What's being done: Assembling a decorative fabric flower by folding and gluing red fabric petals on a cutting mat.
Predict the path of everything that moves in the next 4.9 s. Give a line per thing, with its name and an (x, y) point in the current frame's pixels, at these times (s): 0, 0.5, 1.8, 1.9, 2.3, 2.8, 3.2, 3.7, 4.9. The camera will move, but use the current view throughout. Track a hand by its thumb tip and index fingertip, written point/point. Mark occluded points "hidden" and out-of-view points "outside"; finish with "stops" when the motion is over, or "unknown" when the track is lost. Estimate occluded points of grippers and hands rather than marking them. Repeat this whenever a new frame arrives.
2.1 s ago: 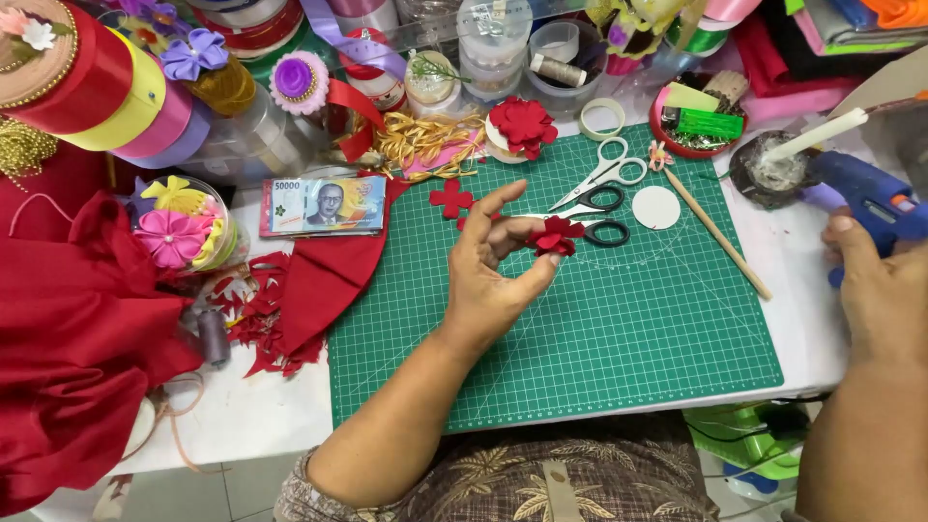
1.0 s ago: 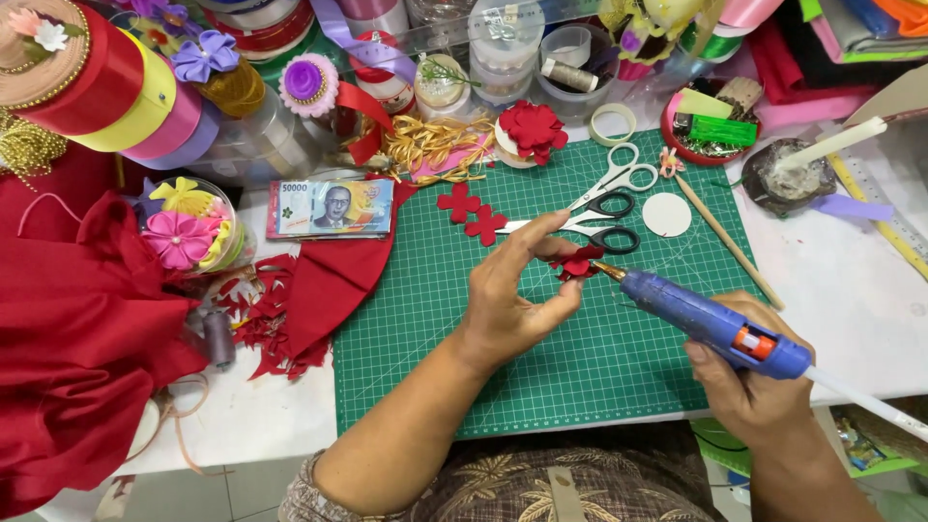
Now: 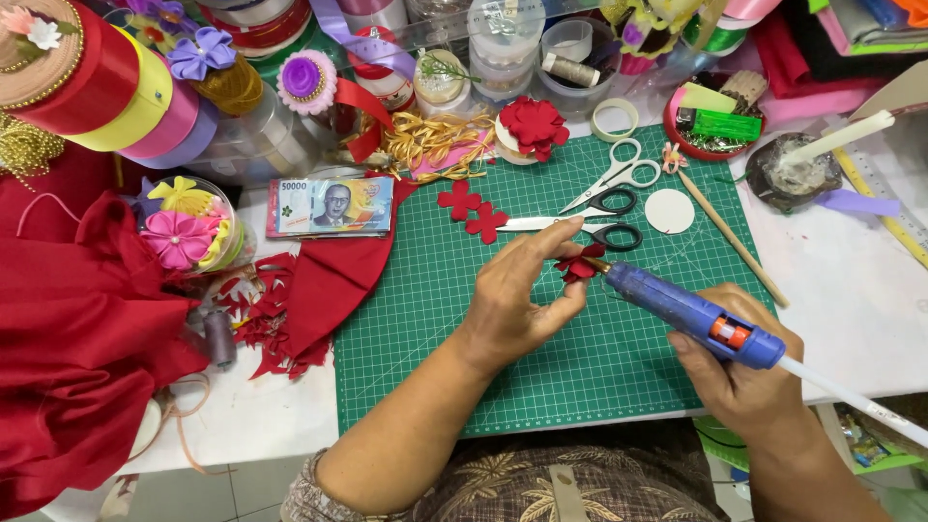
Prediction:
small red fabric flower: (580, 262) (579, 263) (581, 259) (581, 259) (579, 257) (578, 255) (579, 254) (577, 253) (568, 246)
blue hot glue gun: (695, 315) (701, 313) (699, 312) (702, 311) (713, 310) (709, 310) (701, 314) (705, 312) (888, 205)
left hand: (579, 277)/(576, 225) (578, 277)/(575, 226) (580, 277)/(576, 228) (579, 277)/(575, 227) (581, 278)/(558, 215) (581, 279)/(557, 209) (581, 278)/(556, 208) (580, 279)/(556, 207) (567, 268)/(540, 196)
right hand: (674, 335)/(685, 320) (684, 332)/(693, 316) (680, 332)/(689, 318) (684, 329)/(693, 316) (693, 328)/(700, 315) (688, 330)/(697, 314) (682, 334)/(692, 321) (685, 331)/(695, 318) (865, 220)/(851, 232)

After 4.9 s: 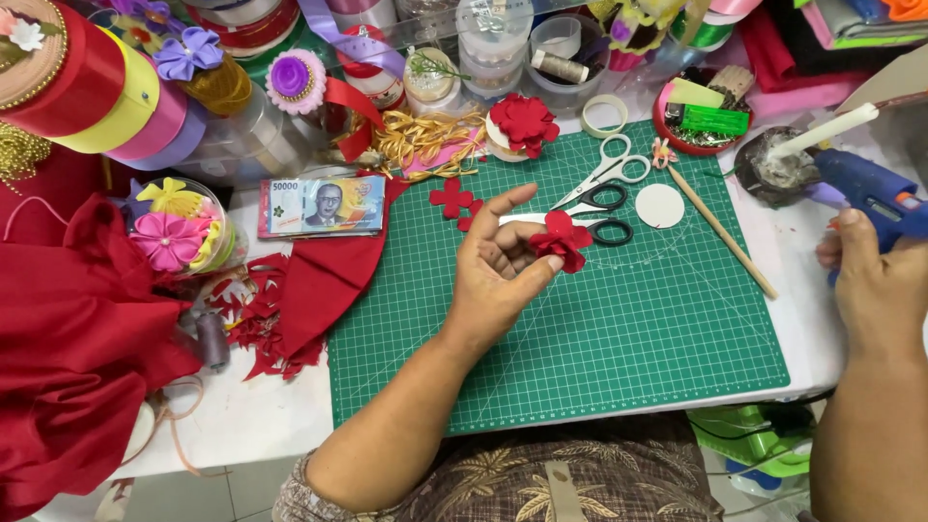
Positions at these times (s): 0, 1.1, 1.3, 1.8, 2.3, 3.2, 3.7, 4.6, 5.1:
blue hot glue gun: (876, 196) (851, 208) stops
left hand: (559, 262)/(532, 191) (547, 255)/(516, 181) (548, 251)/(510, 177) (554, 249)/(519, 182) (556, 245)/(512, 181) (566, 261)/(539, 194) (567, 262)/(536, 190) (562, 256)/(535, 191) (558, 246)/(545, 202)
right hand: (853, 211)/(840, 223) (603, 196)/(580, 192) (586, 203)/(562, 198) (579, 218)/(563, 213) (575, 223)/(558, 220) (576, 232)/(566, 217) (576, 231)/(560, 232) (608, 203)/(558, 230) (603, 205)/(556, 223)

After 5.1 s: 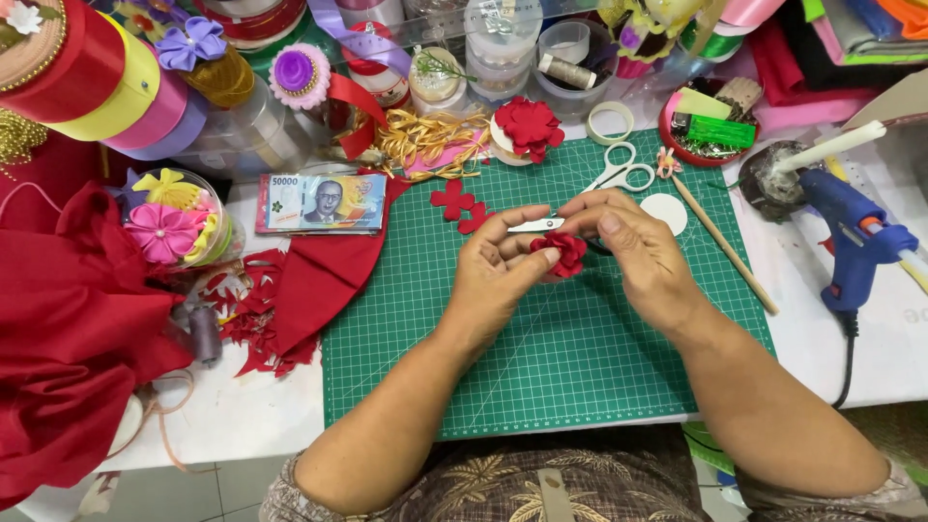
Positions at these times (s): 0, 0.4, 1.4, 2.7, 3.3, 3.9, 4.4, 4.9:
small red fabric flower: (560, 252) (544, 237) (546, 237) (607, 215) (571, 274) (575, 268) (686, 332) (579, 290)
left hand: (558, 253)/(546, 207) (544, 239)/(542, 218) (552, 249)/(537, 208) (547, 245)/(532, 207) (587, 293)/(574, 222) (577, 284)/(566, 221) (581, 285)/(577, 235) (556, 239)/(613, 276)
right hand: (605, 213)/(557, 230) (586, 230)/(571, 227) (570, 236)/(562, 229) (625, 230)/(625, 222) (598, 271)/(591, 268) (618, 259)/(616, 257) (706, 296)/(716, 303) (647, 259)/(654, 270)

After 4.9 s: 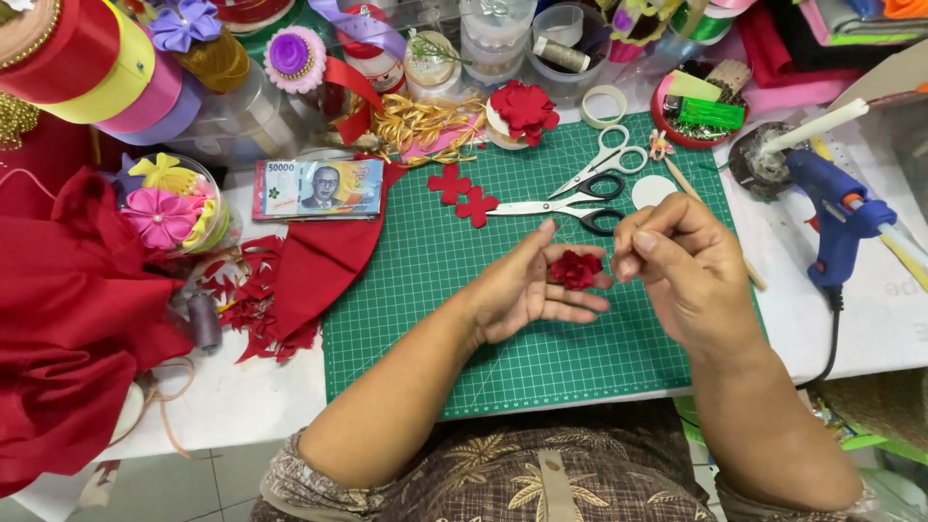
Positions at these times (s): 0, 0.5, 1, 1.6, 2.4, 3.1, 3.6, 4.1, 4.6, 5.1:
small red fabric flower: (574, 270) (567, 251) (550, 224) (559, 227) (580, 250) (558, 226) (554, 226) (553, 224) (558, 228) (569, 234)
blue hot glue gun: (838, 203) (838, 203) (838, 203) (838, 203) (838, 203) (838, 203) (837, 202) (819, 266) (676, 307) (664, 298)
left hand: (551, 220)/(607, 256) (574, 262)/(600, 243) (555, 233)/(568, 220) (562, 230)/(566, 234) (577, 250)/(583, 238) (554, 233)/(553, 206) (554, 237)/(545, 203) (554, 235)/(542, 201) (561, 240)/(548, 205) (570, 248)/(556, 208)
right hand: (640, 235)/(647, 245) (731, 220)/(743, 226) (914, 263)/(901, 264) (614, 250)/(610, 229) (608, 238)/(602, 236) (825, 296)/(837, 302) (817, 225)/(813, 225) (799, 288)/(772, 297) (654, 327)/(659, 308) (647, 321)/(656, 304)

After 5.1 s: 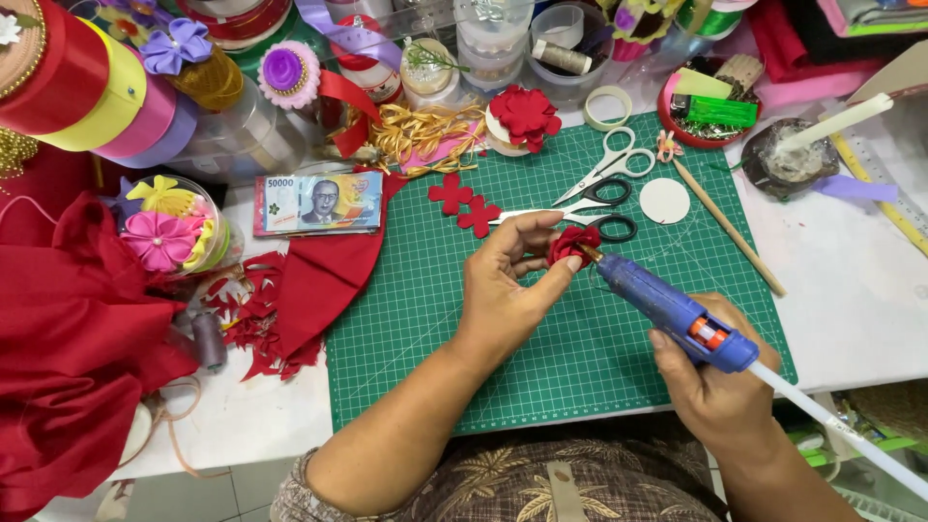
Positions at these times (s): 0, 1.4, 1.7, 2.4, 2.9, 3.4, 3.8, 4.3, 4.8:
blue hot glue gun: (676, 313) (670, 311) (671, 312) (699, 304) (676, 309) stops

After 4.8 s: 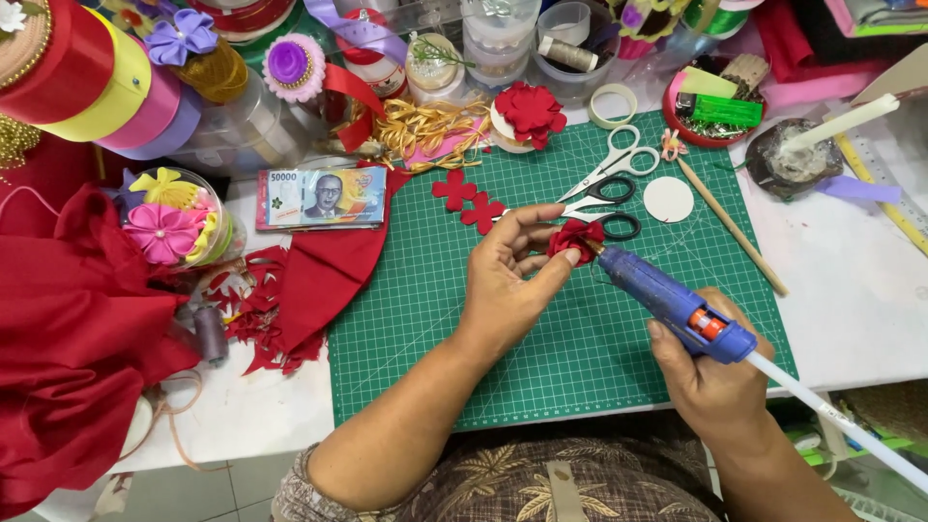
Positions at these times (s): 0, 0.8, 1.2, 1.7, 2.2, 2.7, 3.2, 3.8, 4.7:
small red fabric flower: (576, 241) (570, 239) (568, 237) (567, 234) (565, 235) (566, 235) (566, 235) (553, 231) (549, 229)
blue hot glue gun: (676, 304) (714, 298) (719, 298) (680, 304) (677, 299) (679, 302) (679, 305) (717, 298) (878, 196)
left hand: (576, 254)/(563, 214) (568, 251)/(558, 210) (561, 245)/(555, 208) (555, 241)/(558, 211) (558, 241)/(561, 209) (559, 242)/(560, 210) (559, 244)/(560, 211) (543, 235)/(546, 202) (538, 231)/(543, 201)
right hand: (657, 327)/(671, 325) (689, 319)/(684, 314) (692, 319)/(686, 319) (655, 328)/(666, 312) (653, 322)/(664, 315) (656, 326)/(670, 322) (656, 330)/(670, 317) (694, 324)/(703, 314) (845, 209)/(859, 217)

